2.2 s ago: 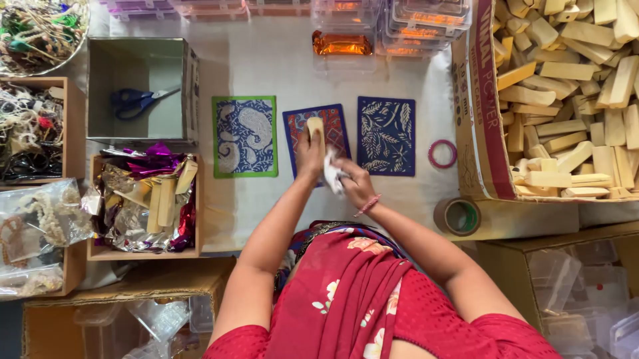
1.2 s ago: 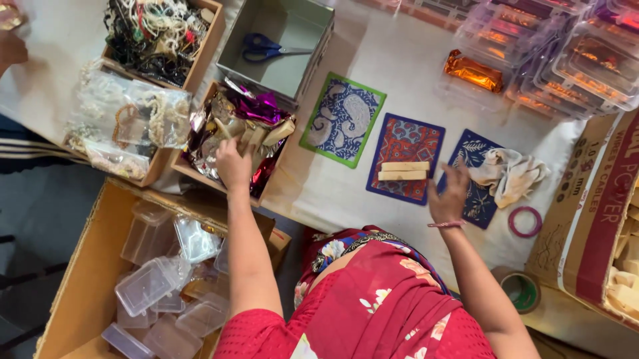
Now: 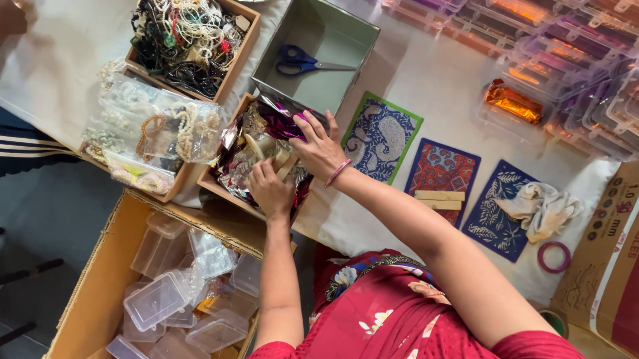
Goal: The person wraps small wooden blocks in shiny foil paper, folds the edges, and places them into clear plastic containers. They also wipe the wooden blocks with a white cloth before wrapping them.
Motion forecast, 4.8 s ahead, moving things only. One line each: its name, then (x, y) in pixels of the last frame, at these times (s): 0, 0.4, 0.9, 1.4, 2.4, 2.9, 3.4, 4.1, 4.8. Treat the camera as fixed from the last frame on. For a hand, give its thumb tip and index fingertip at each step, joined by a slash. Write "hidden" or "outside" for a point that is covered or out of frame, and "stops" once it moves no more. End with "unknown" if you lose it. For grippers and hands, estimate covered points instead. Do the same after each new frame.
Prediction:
pair of wooden blocks: (439, 200) (439, 200) (439, 200) (439, 200) (442, 214) (431, 217) (432, 194) (438, 195) (439, 198)
purple and silver foil sheet: (283, 124) (283, 125) (282, 136) (291, 128) (397, 203) (412, 175) (426, 171) (437, 166) (435, 164)
short wooden block: hidden hidden hidden (313, 149) (363, 157) stops
left hand: (284, 172)/(270, 160) (288, 175)/(269, 160) (289, 174)/(268, 161) (285, 177)/(267, 161) (410, 176)/(406, 158) (417, 174)/(406, 166) (407, 177)/(411, 168) (430, 207)/(442, 184) (428, 208)/(440, 186)
right hand: (297, 151)/(292, 143) (304, 144)/(303, 145) (297, 145)/(299, 146) (315, 118)/(319, 115) (445, 235)/(458, 208) (463, 242)/(448, 212) (444, 210)/(456, 190) (442, 213)/(460, 201) (464, 212)/(471, 203)

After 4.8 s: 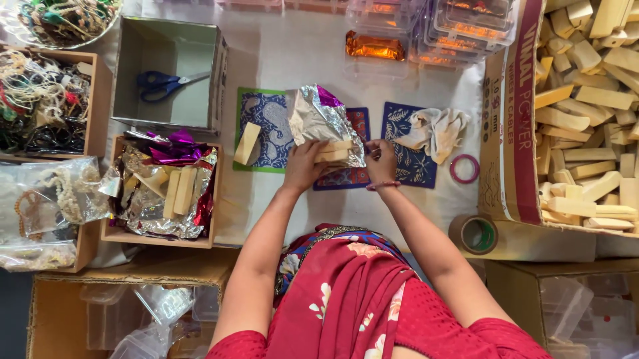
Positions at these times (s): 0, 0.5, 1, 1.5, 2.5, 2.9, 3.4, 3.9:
left hand: (326, 165)/(326, 141) (330, 165)/(328, 141) (328, 165)/(327, 141) (339, 167)/(334, 142) (331, 163)/(326, 155) (325, 134)/(320, 138) (323, 133)/(320, 135) (334, 136)/(330, 131)
right hand: (365, 155)/(366, 145) (350, 132)/(359, 114) (361, 129)/(361, 120) (368, 153)/(374, 138) (351, 155)/(349, 149) (344, 132)/(345, 128) (341, 145)/(333, 131) (345, 142)/(333, 134)

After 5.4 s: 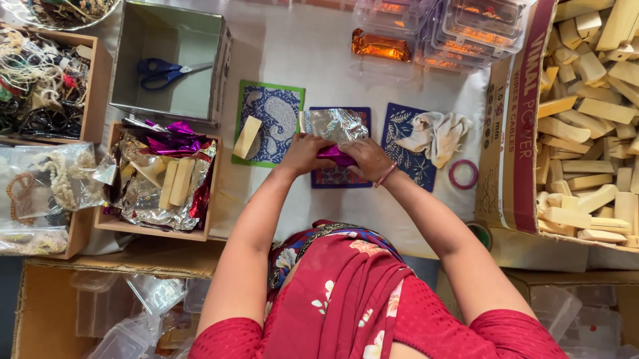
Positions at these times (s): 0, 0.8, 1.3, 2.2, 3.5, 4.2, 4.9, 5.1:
purple and silver foil sheet: (334, 136) (333, 134) (335, 135) (337, 134) (334, 151) (333, 149) (343, 146) (342, 144)
left hand: (333, 167)/(334, 143) (333, 159)/(335, 121) (328, 160)/(330, 138) (332, 148)/(325, 132) (328, 150)/(324, 140) (316, 150)/(325, 144) (325, 154)/(334, 140) (324, 154)/(334, 142)
right hand: (350, 168)/(339, 145) (349, 157)/(342, 137) (345, 131)/(343, 116) (351, 150)/(348, 132) (346, 148)/(348, 138) (348, 162)/(341, 143) (350, 158)/(346, 151) (350, 157)/(342, 143)

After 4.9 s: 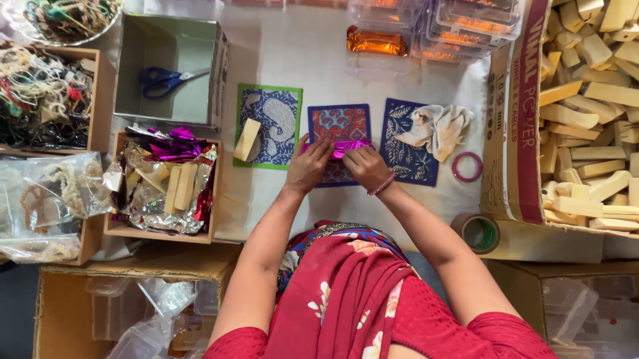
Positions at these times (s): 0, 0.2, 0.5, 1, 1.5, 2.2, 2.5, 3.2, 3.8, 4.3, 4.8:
purple and silver foil sheet: (341, 149) (340, 147) (347, 147) (365, 62) (369, 64) (374, 54) (374, 56) (373, 59) (372, 61) (370, 50) (375, 35)
clear plastic container with hinged lid: (377, 53) (377, 53) (377, 53) (377, 53) (377, 53) (377, 53) (377, 53) (377, 53) (377, 53) (373, 36) (371, 34)
left hand: (323, 157)/(332, 144) (322, 158)/(331, 145) (327, 160)/(332, 145) (326, 151)/(322, 138) (326, 150)/(321, 136) (362, 61)/(362, 36) (362, 66)/(357, 42) (354, 63)/(354, 55) (350, 61)/(350, 43) (350, 54)/(352, 19) (347, 76)/(336, 51)
right hand: (349, 161)/(345, 153) (349, 160)/(340, 147) (351, 161)/(342, 147) (385, 70)/(385, 52) (384, 64)/(376, 51) (382, 56)/(388, 45) (377, 58)/(396, 44) (385, 59)/(397, 48) (388, 66)/(398, 47) (384, 15)/outside (366, 66)/(360, 48)

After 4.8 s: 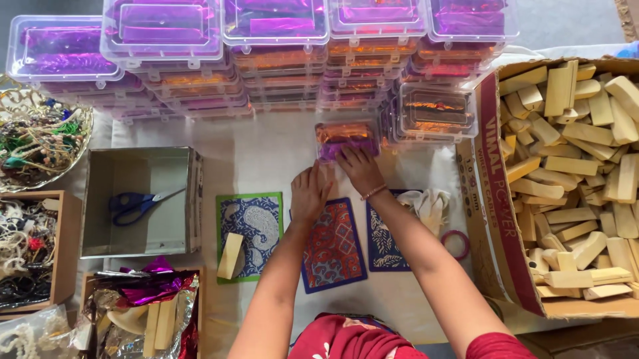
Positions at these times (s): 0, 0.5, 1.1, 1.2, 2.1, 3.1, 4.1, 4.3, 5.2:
white cloth: (427, 207) (427, 207) (427, 207) (427, 207) (427, 207) (427, 207) (427, 207) (427, 207) (344, 264)
red patterned mat with blue border: (330, 245) (330, 245) (330, 245) (330, 245) (342, 237) (367, 270) (387, 286) (381, 298) outside
left hand: (330, 182)/(316, 162) (329, 189)/(323, 173) (337, 194)/(329, 175) (336, 197)/(329, 179) (331, 261)/(331, 244) (332, 266)/(328, 260) (338, 270)/(333, 264) (347, 267)/(344, 258) (335, 235)/(340, 226)
right hand: (346, 167)/(338, 152) (333, 164)/(338, 144) (337, 167)/(343, 147) (346, 191)/(348, 168) (527, 252)/(539, 235) (538, 268)/(529, 236) (529, 212)/(532, 213) (461, 218)/(461, 215) (351, 279)/(354, 269)

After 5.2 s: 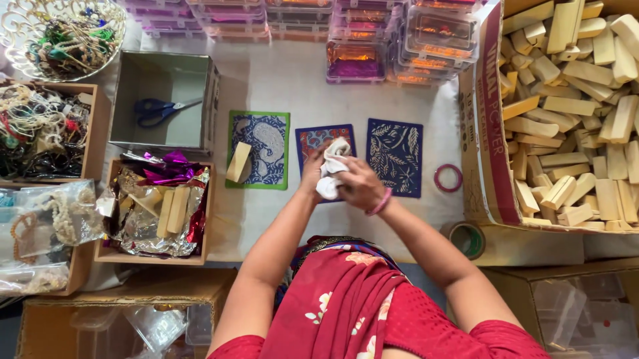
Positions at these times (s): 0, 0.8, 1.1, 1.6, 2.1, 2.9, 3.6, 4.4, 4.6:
white cloth: (332, 170) (347, 131) (334, 129) (343, 130) (346, 144) (334, 152) (352, 130) (344, 141) (337, 149)
long wooden block: hidden (327, 159) (324, 160) (334, 159) (326, 163) (319, 159) (328, 162) (316, 151) (310, 152)
left hand: (328, 150)/(333, 143) (297, 143)/(325, 142) (313, 143)/(323, 140) (327, 146)/(331, 139) (327, 150)/(332, 146) (323, 157)/(323, 146) (322, 150)/(331, 147) (319, 156)/(314, 146) (320, 156)/(314, 145)
right hand: (338, 182)/(341, 171) (340, 151)/(341, 140) (340, 156)/(340, 138) (348, 147)/(340, 135) (357, 144)/(358, 135) (343, 154)/(344, 142) (354, 138)/(355, 129) (347, 144)/(346, 131) (334, 164)/(334, 143)

